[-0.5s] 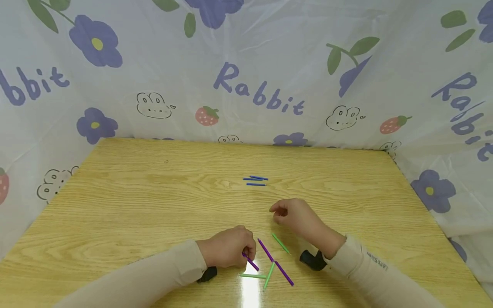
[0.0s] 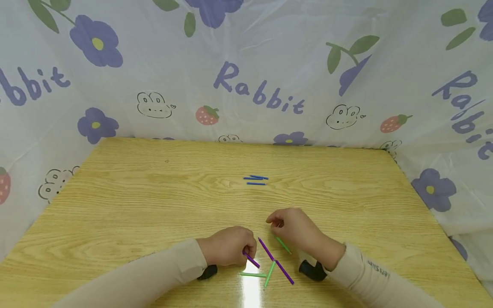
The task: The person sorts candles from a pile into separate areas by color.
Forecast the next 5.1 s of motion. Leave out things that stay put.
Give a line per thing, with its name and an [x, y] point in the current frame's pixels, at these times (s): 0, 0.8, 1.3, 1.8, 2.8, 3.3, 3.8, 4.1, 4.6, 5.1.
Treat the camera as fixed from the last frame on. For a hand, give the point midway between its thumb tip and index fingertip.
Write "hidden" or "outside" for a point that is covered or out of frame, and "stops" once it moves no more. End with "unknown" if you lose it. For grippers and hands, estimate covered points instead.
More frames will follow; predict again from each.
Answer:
purple candle: [252, 260] [251, 258] [248, 248] [240, 235] [222, 207] [212, 200] [208, 197] stops
left hand: [238, 257] [240, 254] [237, 247] [230, 235] [212, 210] [204, 203] [201, 200] stops
right hand: [264, 224] [261, 237] [260, 240] [261, 243] [258, 248] stops

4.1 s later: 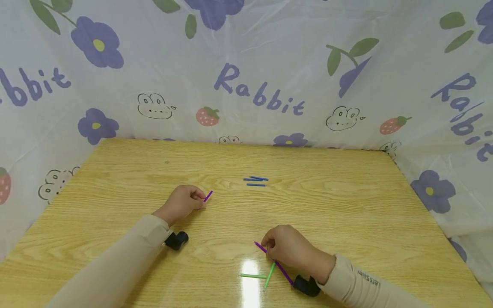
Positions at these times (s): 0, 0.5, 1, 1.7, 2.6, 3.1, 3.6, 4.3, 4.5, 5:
purple candle: [263, 248] [262, 248] [262, 248] [262, 248] [262, 248] [262, 248] [258, 238] [241, 220] [236, 215] [226, 204]
right hand: [259, 249] [259, 250] [259, 249] [259, 249] [259, 248] [259, 249] [254, 239] [238, 218] [233, 214] [223, 203]

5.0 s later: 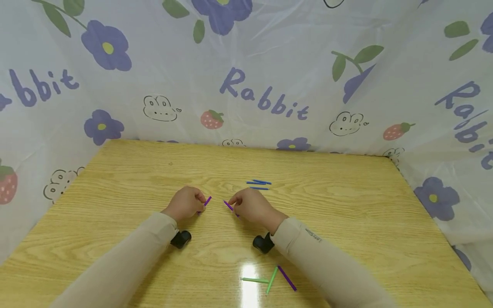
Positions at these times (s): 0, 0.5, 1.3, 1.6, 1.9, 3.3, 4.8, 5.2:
purple candle: [230, 207] [225, 202] stops
right hand: [226, 206] [220, 202] [217, 200] [215, 200] [213, 200] [216, 202] [238, 203] [247, 209]

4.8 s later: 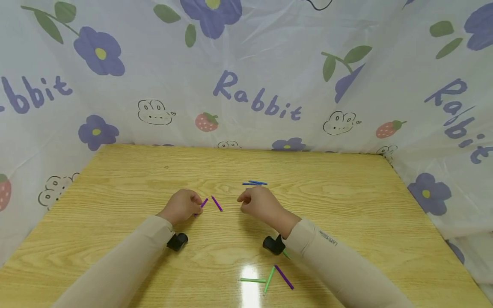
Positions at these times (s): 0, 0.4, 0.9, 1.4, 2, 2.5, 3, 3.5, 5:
left hand: [196, 208] [197, 207] [195, 206] [200, 209] [215, 220] [224, 228] [237, 235] [250, 243] [274, 261]
right hand: [234, 204] [243, 209] [252, 218] [257, 224] [264, 230] [268, 235] [272, 239] stops

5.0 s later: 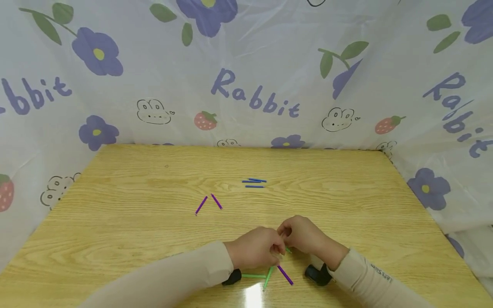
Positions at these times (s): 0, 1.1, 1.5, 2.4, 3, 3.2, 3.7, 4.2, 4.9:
purple candle: [285, 275] [284, 273] [285, 274] [287, 272] [285, 265] [283, 263] [277, 256] [265, 240] [246, 222]
left hand: [273, 257] [273, 265] [272, 266] [272, 265] [269, 260] [267, 258] [263, 252] [252, 239] [234, 223]

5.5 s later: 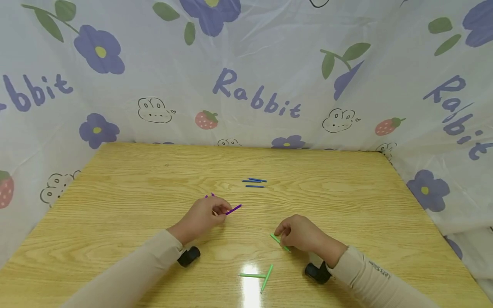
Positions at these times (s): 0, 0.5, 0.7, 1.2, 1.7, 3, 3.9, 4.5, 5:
purple candle: [233, 210] [218, 198] [213, 194] [201, 192] [196, 195] [196, 198] [196, 198] hidden hidden
left hand: [222, 212] [208, 201] [203, 199] [193, 197] [187, 200] [187, 203] [186, 200] [196, 189] [216, 198]

